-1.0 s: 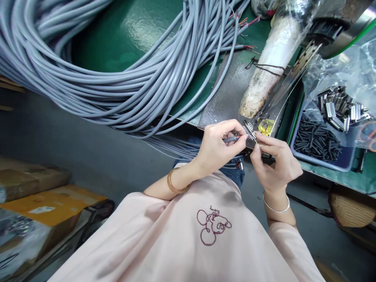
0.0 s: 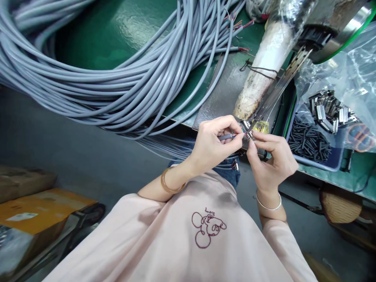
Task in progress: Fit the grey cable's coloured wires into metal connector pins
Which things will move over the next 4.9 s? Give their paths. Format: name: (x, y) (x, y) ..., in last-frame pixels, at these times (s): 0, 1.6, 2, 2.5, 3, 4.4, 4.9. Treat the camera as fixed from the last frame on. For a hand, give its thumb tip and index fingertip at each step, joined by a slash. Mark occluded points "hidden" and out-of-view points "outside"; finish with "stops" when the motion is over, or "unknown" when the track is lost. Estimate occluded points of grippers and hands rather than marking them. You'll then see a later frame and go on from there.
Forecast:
grey cable with coloured wires: (226, 137) (238, 160) (232, 164) (224, 164) (238, 162) (234, 163) (234, 170)
metal pin connector: (247, 130) hidden (248, 160) (240, 154) (251, 161) (244, 159) (248, 160)
thin solder wire: hidden hidden (277, 139) hidden hidden (268, 129) (268, 128)
left hand: (242, 136)/(241, 139) (238, 162)/(242, 165) (235, 168)/(235, 166) (231, 167)/(229, 169) (244, 165)/(242, 161) (237, 172)/(241, 162) (235, 177)/(238, 169)

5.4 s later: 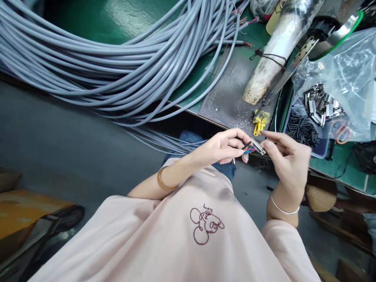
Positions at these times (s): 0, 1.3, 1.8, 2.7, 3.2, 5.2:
grey cable with coloured wires: (240, 152) (237, 136) (233, 126) (231, 124) (231, 125) (220, 157)
metal pin connector: (257, 146) (249, 130) (249, 120) (251, 117) (250, 118) (233, 158)
left hand: (248, 153)/(249, 145) (249, 136)/(242, 138) (244, 125)/(244, 129) (248, 119)/(247, 124) (247, 120)/(248, 125) (231, 160)/(231, 160)
right hand: (263, 143)/(263, 133) (256, 140)/(259, 142) (255, 133)/(257, 136) (256, 128)/(256, 128) (254, 126)/(257, 127) unknown

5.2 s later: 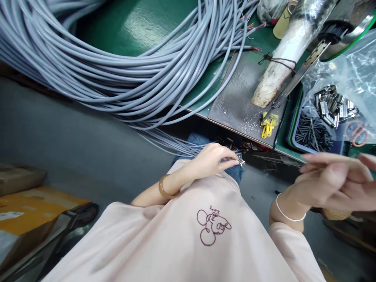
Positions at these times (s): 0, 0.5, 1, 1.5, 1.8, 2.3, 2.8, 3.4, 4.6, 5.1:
grey cable with coloured wires: (228, 159) (219, 155) hidden hidden hidden hidden hidden hidden hidden hidden
grey cable with coloured wires: (213, 81) (222, 69) (206, 130) (278, 211) (243, 148) (244, 134) (248, 136) (252, 139) stops
metal pin connector: hidden hidden hidden (324, 115) (322, 125) (318, 149) (316, 137) (293, 136) (276, 135) (276, 136)
thin solder wire: hidden hidden hidden hidden hidden (318, 116) (306, 105) (304, 108) (301, 110) (300, 109)
left hand: (239, 162)/(240, 162) (225, 86)/(221, 88) (226, 158)/(234, 152) (269, 214)/(274, 210) (245, 151)/(250, 151) (251, 137)/(251, 134) (256, 137)/(251, 135) (260, 141)/(250, 136) (260, 144)/(251, 144) (258, 142)/(252, 142)

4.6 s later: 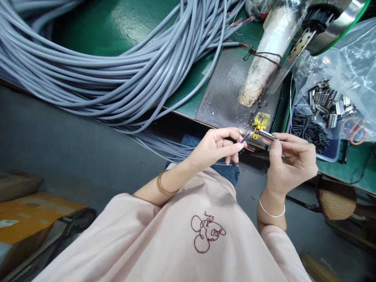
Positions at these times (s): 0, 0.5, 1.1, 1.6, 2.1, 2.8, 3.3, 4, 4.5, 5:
grey cable with coloured wires: (240, 143) (239, 142) (240, 145) (232, 140) (227, 138) (234, 137) (240, 147) (244, 152) (238, 144) (239, 147)
metal pin connector: (266, 136) (266, 136) (270, 137) (272, 137) (278, 137) (264, 134) (262, 139) (253, 140) (257, 141) (249, 137)
thin solder wire: (291, 108) (290, 107) (288, 107) (289, 107) (290, 108) (281, 107) (284, 108) hidden hidden hidden
left hand: (248, 146)/(240, 146) (246, 144)/(241, 144) (248, 149)/(241, 145) (241, 143)/(235, 141) (237, 142)/(232, 140) (244, 138)/(236, 138) (254, 151)/(245, 151) (255, 156)/(247, 156) (250, 145)/(242, 146) (251, 152)/(241, 152)
right hand: (272, 141)/(279, 145) (272, 142)/(278, 145) (275, 143)/(282, 146) (279, 142)/(286, 147) (285, 143)/(294, 148) (266, 145)/(269, 143) (263, 151)/(269, 150) (262, 148)/(265, 150) (265, 150)/(269, 149) (249, 150)/(252, 148)

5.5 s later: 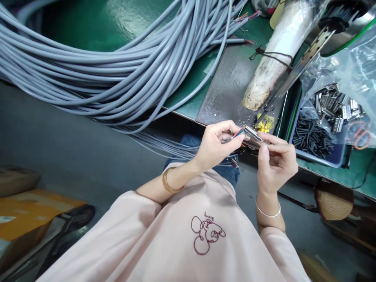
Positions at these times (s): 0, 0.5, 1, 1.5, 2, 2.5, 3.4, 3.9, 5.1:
grey cable with coloured wires: (231, 139) (233, 135) (234, 134) (232, 136) (233, 138) (233, 135) (241, 143) stops
metal pin connector: (253, 134) (258, 129) (259, 127) (256, 130) (256, 132) (257, 127) (260, 141) (257, 146) (260, 150)
left hand: (249, 137)/(237, 141) (251, 129)/(241, 136) (254, 129)/(243, 136) (250, 131)/(242, 137) (253, 134)/(242, 137) (251, 131)/(244, 134) (249, 145)/(251, 137) (247, 148)/(252, 144) (246, 147)/(248, 143)
right hand: (260, 147)/(262, 149) (256, 138)/(260, 141) (257, 137)/(260, 136) (255, 141)/(258, 142) (259, 139)/(264, 145) (257, 134)/(261, 140) (268, 142)/(271, 145) (259, 152)/(259, 139) (266, 153)/(264, 139)

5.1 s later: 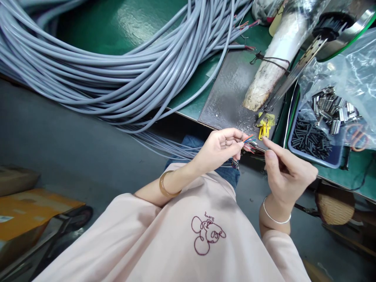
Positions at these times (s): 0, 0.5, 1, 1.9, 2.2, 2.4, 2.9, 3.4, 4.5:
grey cable with coloured wires: (240, 143) (240, 145) (240, 145) (242, 149) (242, 146) (241, 146) (240, 142) (239, 145) (234, 135)
metal pin connector: (260, 150) (260, 149) (257, 151) (260, 151) (254, 148) (251, 147) (249, 144) (252, 141) (256, 126)
left hand: (247, 146)/(248, 142) (247, 148)/(247, 143) (247, 148)/(248, 145) (250, 152)/(249, 149) (250, 149)/(248, 146) (250, 145)/(245, 144) (249, 144)/(243, 142) (256, 148)/(243, 145) (251, 128)/(243, 133)
right hand: (265, 152)/(264, 139) (264, 146)/(258, 139) (261, 147)/(256, 139) (267, 147)/(264, 137) (259, 153)/(256, 141) (257, 156)/(255, 142) (260, 158)/(259, 144) (257, 149)/(261, 151) (255, 141)/(257, 146)

